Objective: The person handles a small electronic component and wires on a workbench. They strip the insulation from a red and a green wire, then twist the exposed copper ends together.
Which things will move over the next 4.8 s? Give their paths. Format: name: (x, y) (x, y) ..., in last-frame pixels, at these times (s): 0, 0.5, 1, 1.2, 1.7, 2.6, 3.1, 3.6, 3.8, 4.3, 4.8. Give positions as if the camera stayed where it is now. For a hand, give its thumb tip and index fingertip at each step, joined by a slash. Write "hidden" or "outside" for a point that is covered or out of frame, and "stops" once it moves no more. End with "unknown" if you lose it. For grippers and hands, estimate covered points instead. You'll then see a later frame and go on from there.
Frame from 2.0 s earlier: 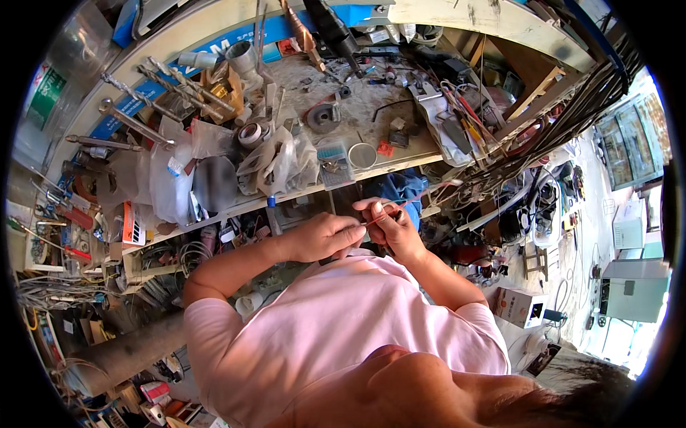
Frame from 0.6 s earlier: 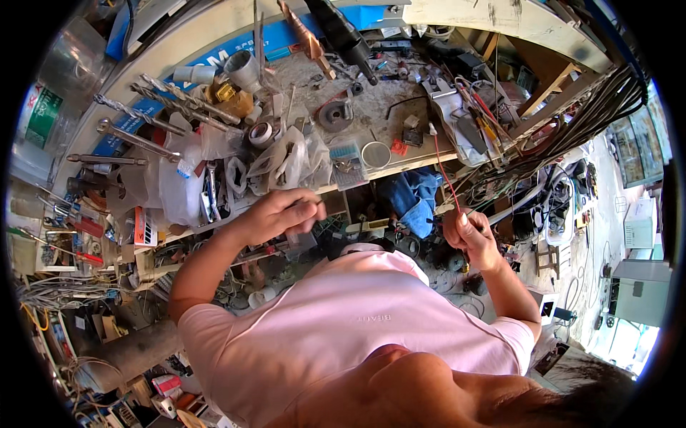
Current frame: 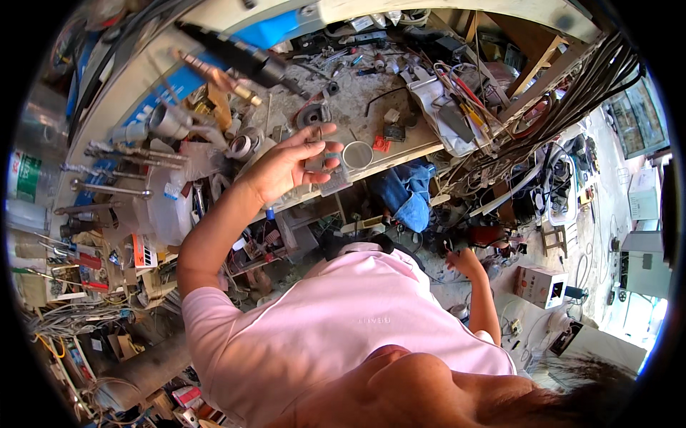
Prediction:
small component with red wire lead: (449, 247) (434, 248) (425, 261) (426, 256) (425, 256) (423, 256) (420, 257) (422, 261) (422, 258) (424, 258) hidden
left hand: (317, 138)/(333, 132) (341, 44)/(336, 52) (349, 56)/(341, 48) (339, 41)/(332, 39) (310, 14)/(319, 15) (324, 23)/(317, 21) (357, 52)/(345, 42) (340, 34)/(334, 31) (372, 42)/(374, 36) (369, 40)/(374, 42) (318, 108)/(317, 100)
right hand: (448, 253)/(448, 262) (433, 246)/(434, 250) (425, 260)/(426, 262) (423, 254)/(425, 256) (423, 253)/(424, 255) (421, 254)/(422, 256) (419, 254)/(420, 257) (420, 258)/(422, 261) (420, 256)/(421, 259) (420, 254)/(423, 256) (417, 235)/(422, 237)

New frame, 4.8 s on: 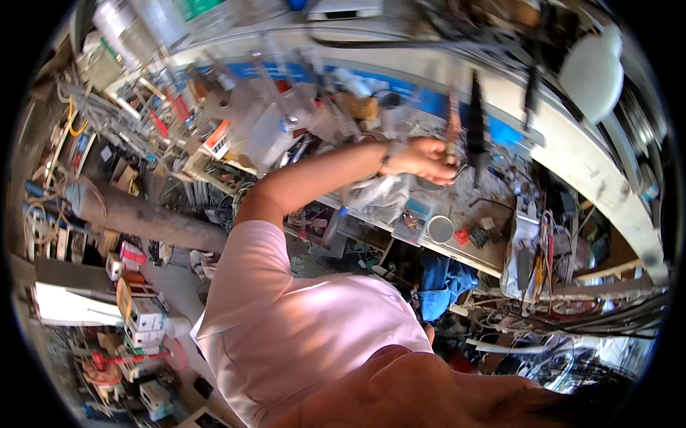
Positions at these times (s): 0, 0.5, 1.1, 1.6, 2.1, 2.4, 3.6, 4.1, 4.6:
small component with red wire lead: hidden hidden (415, 337) (413, 328) (414, 324) (415, 321) (404, 335) (408, 329) (410, 328)
left hand: (451, 174)/(453, 167) (245, 97)/(233, 93) (370, 120)/(375, 111) (398, 110)/(406, 108) (398, 117)/(409, 129) (317, 231)/(318, 245) (394, 129)/(395, 118) (419, 118)/(421, 109) (446, 168)/(453, 171)
right hand: (419, 320)/(420, 324) (420, 316)/(424, 321) (420, 332)/(413, 334) (416, 325)/(410, 325) (416, 320)/(409, 322) (415, 317)/(409, 321) (403, 330)/(401, 333) (407, 324)/(404, 327) (408, 324)/(406, 326)

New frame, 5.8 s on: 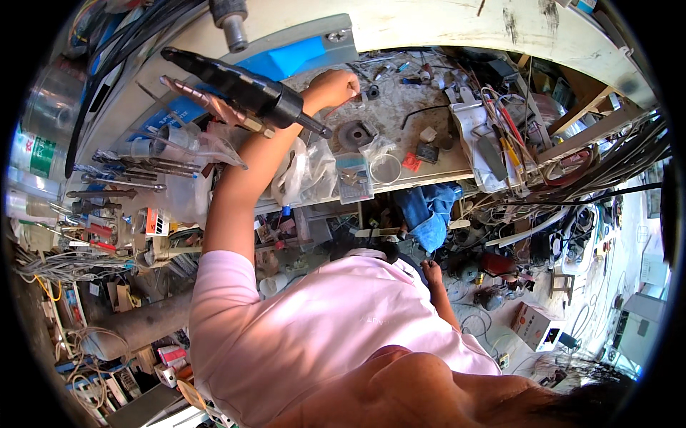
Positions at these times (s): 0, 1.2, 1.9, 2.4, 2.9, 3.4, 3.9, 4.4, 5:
left hand: (354, 96)/(355, 90) (324, 77)/(318, 65) (349, 106)/(347, 100) (345, 94)/(340, 90) (193, 137)/(192, 134) (189, 232)/(192, 228) (224, 179)/(216, 173) (282, 91)/(286, 87) (286, 78)/(288, 77)

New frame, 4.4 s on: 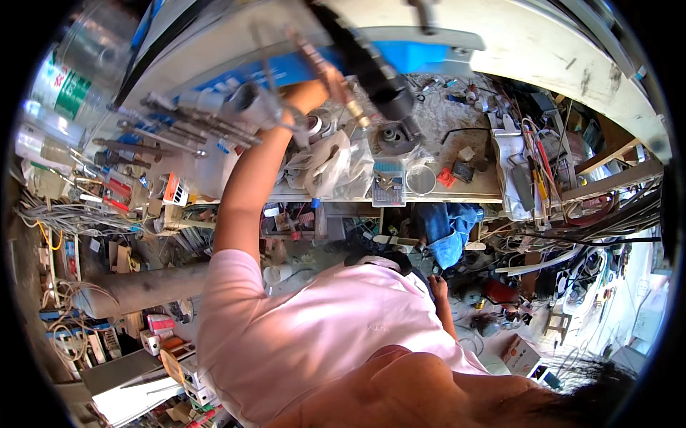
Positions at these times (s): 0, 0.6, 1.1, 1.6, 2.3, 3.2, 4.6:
left hand: (339, 82)/(344, 80) (342, 70)/(343, 70) (380, 88)/(374, 83) (373, 72)/(373, 72) (386, 50)/(393, 60) (409, 74)/(409, 73) (407, 54)/(414, 59)

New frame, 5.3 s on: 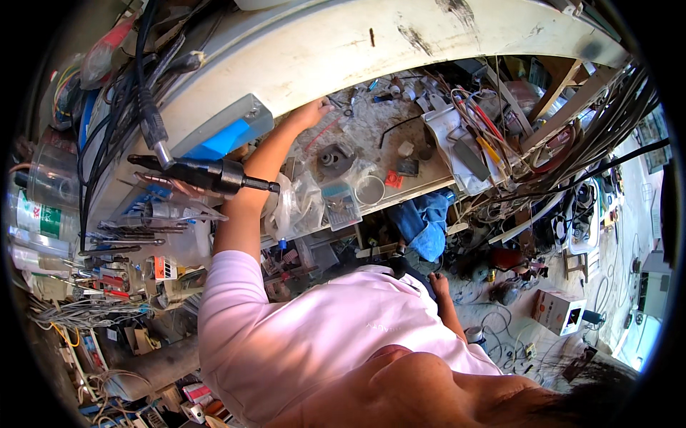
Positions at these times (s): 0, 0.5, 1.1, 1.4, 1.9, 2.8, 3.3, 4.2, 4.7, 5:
small component with red wire lead: (435, 276) (434, 275) (436, 275) (443, 262) (444, 247) (404, 230) (435, 229) (435, 226) (397, 228) (379, 237)
slim metal screwdriver: hidden hidden hidden hidden hidden hidden hidden (382, 132) (247, 253) (106, 264)
left hand: (331, 107)/(325, 103) (347, 108)/(347, 107) (329, 123)/(324, 121) (272, 203)/(268, 200) (286, 219)/(291, 215) (347, 243)/(335, 249) (421, 135)/(409, 131) (373, 129)/(369, 147) (252, 271)/(258, 256) (125, 281)/(134, 267)
right hand: (429, 272)/(431, 277) (429, 272)/(430, 277) (430, 273)/(432, 277) (436, 261)/(437, 267) (441, 247)/(436, 243) (402, 229)/(395, 231) (432, 228)/(426, 228) (432, 226)/(426, 226) (395, 226)/(391, 228) (374, 236)/(370, 239)

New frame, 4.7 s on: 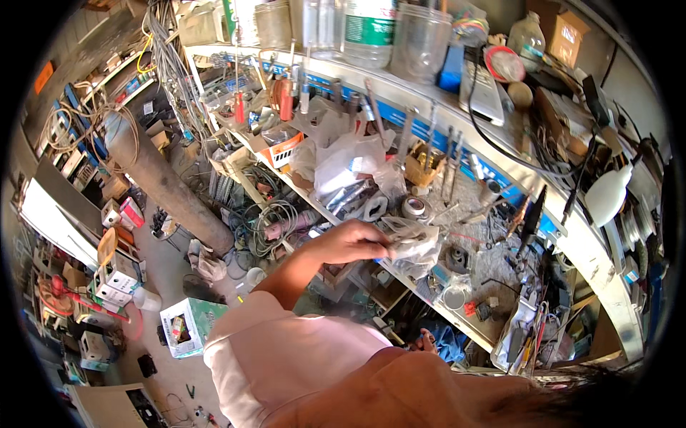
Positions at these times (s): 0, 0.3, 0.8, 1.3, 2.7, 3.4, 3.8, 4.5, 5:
small component with red wire lead: (426, 335) (414, 327) (409, 336) (411, 331) (410, 338) (431, 357) stops
slim metal screwdriver: (399, 242) (317, 97) (321, 88) (308, 89) hidden hidden hidden hidden hidden
left hand: (386, 253)/(393, 249) (311, 126)/(322, 131) (319, 107)/(322, 110) (294, 100)/(305, 103) (434, 225)/(428, 221) (465, 219)/(463, 210) (475, 226)/(474, 214) (481, 246)/(481, 235) (481, 227)/(487, 222)
right hand: (427, 333)/(423, 331) (413, 323)/(408, 321) (407, 330)/(403, 328) (410, 324)/(405, 322) (410, 334)/(406, 332) (431, 353)/(427, 350) stops

